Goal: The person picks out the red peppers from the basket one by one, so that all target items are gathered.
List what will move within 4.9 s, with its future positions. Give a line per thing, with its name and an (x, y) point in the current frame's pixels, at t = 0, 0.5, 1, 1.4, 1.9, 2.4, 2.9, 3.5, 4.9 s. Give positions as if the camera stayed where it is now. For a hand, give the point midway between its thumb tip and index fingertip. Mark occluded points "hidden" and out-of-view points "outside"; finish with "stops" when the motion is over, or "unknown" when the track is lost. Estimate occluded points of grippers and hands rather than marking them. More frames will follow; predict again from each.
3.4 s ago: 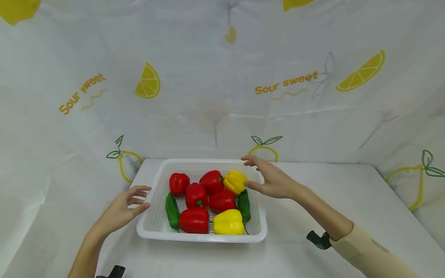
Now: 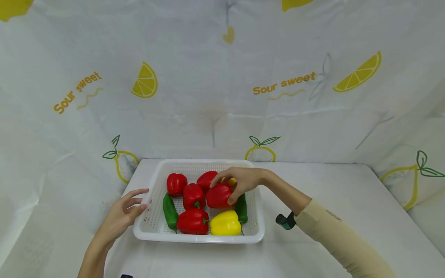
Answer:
red bell pepper: (220, 195) (227, 185) (241, 172) (250, 169) (261, 167) (270, 165) (280, 164) (287, 166) (292, 173)
right hand: (225, 197) (232, 186) (246, 171) (255, 168) (266, 164) (272, 162) (283, 162) (292, 163) (292, 173)

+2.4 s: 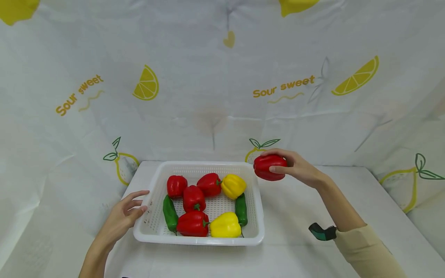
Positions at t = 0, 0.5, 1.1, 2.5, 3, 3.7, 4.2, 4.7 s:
red bell pepper: (270, 167) (280, 165) (286, 168) (291, 175) (290, 177) stops
right hand: (272, 164) (283, 164) (292, 165) (292, 175) (291, 177) (291, 174) (293, 164) (282, 160)

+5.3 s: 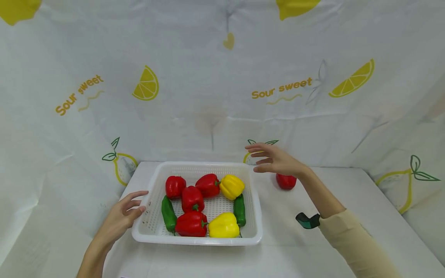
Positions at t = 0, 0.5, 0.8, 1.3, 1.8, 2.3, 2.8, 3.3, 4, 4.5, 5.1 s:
right hand: (256, 160) (239, 163) (229, 165) (222, 171) (215, 176) (214, 179) (211, 186) (209, 187) (209, 188) stops

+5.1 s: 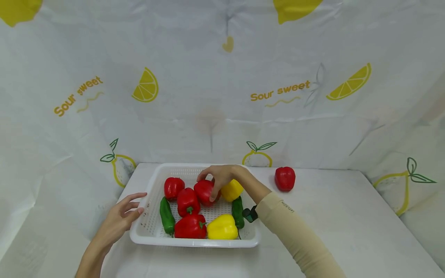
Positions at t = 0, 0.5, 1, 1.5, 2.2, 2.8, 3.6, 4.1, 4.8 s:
red bell pepper: (206, 192) (206, 181) (213, 171) (220, 164) (234, 164) (247, 163) (260, 164) (269, 157) (282, 159)
right hand: (208, 193) (209, 180) (215, 171) (222, 165) (238, 165) (253, 165) (270, 163) (280, 155) (293, 151)

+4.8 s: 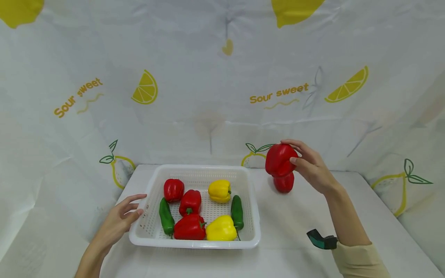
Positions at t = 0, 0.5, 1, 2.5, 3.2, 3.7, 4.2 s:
red bell pepper: (281, 161) (295, 161) (305, 164) (303, 177) stops
right hand: (292, 153) (299, 158) (305, 163) (303, 176) (304, 177) (304, 177) (310, 171)

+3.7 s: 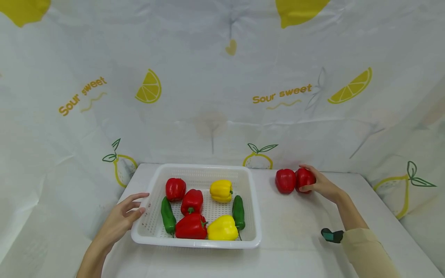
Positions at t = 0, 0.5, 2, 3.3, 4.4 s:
right hand: (306, 178) (312, 172) (241, 164) (199, 189) (196, 201)

